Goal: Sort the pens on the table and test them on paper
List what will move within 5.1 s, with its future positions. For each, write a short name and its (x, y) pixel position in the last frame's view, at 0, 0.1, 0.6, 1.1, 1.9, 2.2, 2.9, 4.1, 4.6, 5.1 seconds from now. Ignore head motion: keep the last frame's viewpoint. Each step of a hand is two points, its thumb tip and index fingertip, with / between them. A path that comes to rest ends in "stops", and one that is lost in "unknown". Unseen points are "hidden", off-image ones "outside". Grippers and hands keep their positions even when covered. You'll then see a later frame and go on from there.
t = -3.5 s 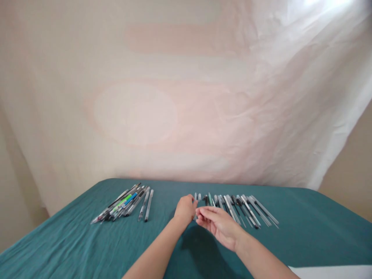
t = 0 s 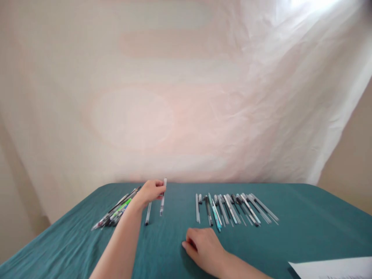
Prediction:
clear pen with white labeled barrel: hidden (175, 196) (199, 208) (192, 209) (191, 211) (191, 211) (192, 213) (193, 216) (193, 220) (193, 220)
clear pen tip section: hidden hidden hidden hidden hidden hidden hidden hidden (179, 202) (171, 199)
right hand: (187, 242)/(190, 246) (187, 238)/(190, 243) (199, 214)/(193, 222) (198, 215)/(191, 226) (196, 217)/(191, 226) (195, 218)/(193, 226) (195, 218)/(193, 223) (192, 220)/(194, 226) (191, 222)/(192, 228) (194, 218)/(192, 229)

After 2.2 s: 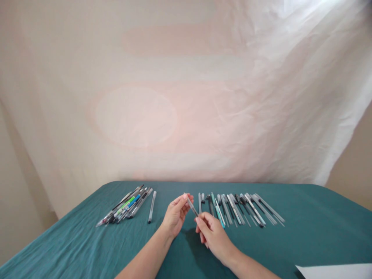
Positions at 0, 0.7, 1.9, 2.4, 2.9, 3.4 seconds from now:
clear pen with white labeled barrel: (194, 210) (195, 212) (196, 215) (196, 219) (196, 219) (201, 216)
clear pen tip section: hidden hidden hidden (182, 201) (174, 198) (189, 201)
thin black ink refill: hidden hidden hidden (190, 211) (191, 210) (196, 206)
left hand: (187, 197)/(188, 196) (187, 198)/(186, 202) (186, 198)/(184, 203) (178, 193)/(178, 195) (170, 193)/(171, 194) (194, 200)/(195, 202)

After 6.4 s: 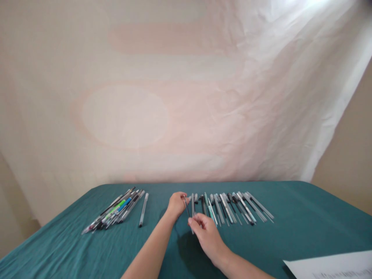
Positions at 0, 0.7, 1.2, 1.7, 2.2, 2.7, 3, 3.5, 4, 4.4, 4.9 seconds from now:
clear pen with white labeled barrel: (192, 227) (192, 227) (193, 226) (193, 224) (193, 222) (198, 220) (199, 222) (197, 218) (189, 209) (182, 208) (185, 207)
thin black ink refill: (188, 212) (188, 212) (190, 211) (191, 205) (185, 206) (187, 208) hidden hidden hidden (188, 207) (188, 207)
right hand: (191, 219)/(192, 229) (191, 219)/(193, 230) (192, 217)/(190, 226) (193, 214)/(190, 224) (191, 217)/(191, 229) (191, 219)/(192, 226) (197, 217)/(192, 218) (198, 211)/(194, 218) (196, 212)/(188, 218) (185, 226)/(180, 236) (185, 225)/(180, 238)

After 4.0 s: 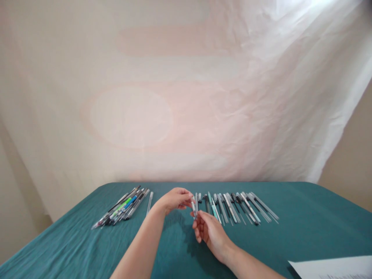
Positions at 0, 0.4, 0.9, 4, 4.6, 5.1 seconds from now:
frosted pen with black end: (150, 204) (150, 204) (150, 204) (192, 214) (198, 235) (196, 234)
frosted white pen cap: hidden hidden hidden (199, 192) (204, 210) (204, 211)
left hand: (194, 195)/(193, 198) (189, 194)/(189, 199) (187, 199)/(187, 196) (197, 199)/(201, 202) (205, 209)/(209, 220) (205, 210)/(209, 217)
right hand: (200, 210)/(192, 215) (190, 223)/(184, 232) (190, 222)/(185, 234) (218, 209)/(215, 202) (208, 208)/(199, 208) (207, 212)/(199, 207)

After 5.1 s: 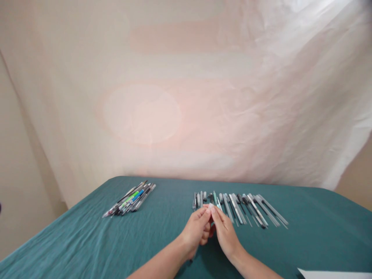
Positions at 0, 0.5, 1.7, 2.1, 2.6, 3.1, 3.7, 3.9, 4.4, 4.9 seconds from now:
frosted pen with black end: (202, 230) (201, 230) (206, 228) (209, 229) stops
frosted white pen cap: (210, 208) (210, 208) (206, 202) (200, 206) hidden hidden hidden hidden hidden hidden
left hand: (210, 207)/(214, 215) (211, 207)/(214, 216) (205, 205)/(211, 206) (201, 204)/(209, 208) (200, 204)/(206, 210) (197, 205)/(204, 211) (199, 204)/(204, 211) (200, 204)/(206, 210) (200, 206)/(205, 212) (200, 205)/(205, 213)
right hand: (213, 210)/(204, 205) (214, 210)/(204, 205) (208, 212)/(201, 214) (206, 212)/(203, 224) (202, 211)/(203, 223) (200, 212)/(200, 221) (201, 211)/(202, 224) (203, 211)/(201, 223) (200, 211)/(199, 220) (199, 209)/(194, 214)

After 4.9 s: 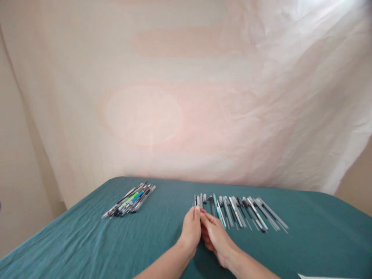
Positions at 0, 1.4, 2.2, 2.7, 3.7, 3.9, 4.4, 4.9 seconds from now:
frosted pen with black end: (209, 234) (203, 233) (203, 233) (194, 212) (191, 211) stops
left hand: (200, 208)/(204, 215) (189, 194)/(190, 193) (195, 210)/(201, 210) (183, 200)/(186, 197) (186, 204)/(187, 208) stops
right hand: (199, 212)/(194, 217) (200, 219)/(195, 229) (203, 219)/(197, 228) (205, 217)/(202, 233) (204, 217)/(200, 229) (203, 217)/(199, 230) (200, 220)/(198, 230) (199, 219)/(197, 230)

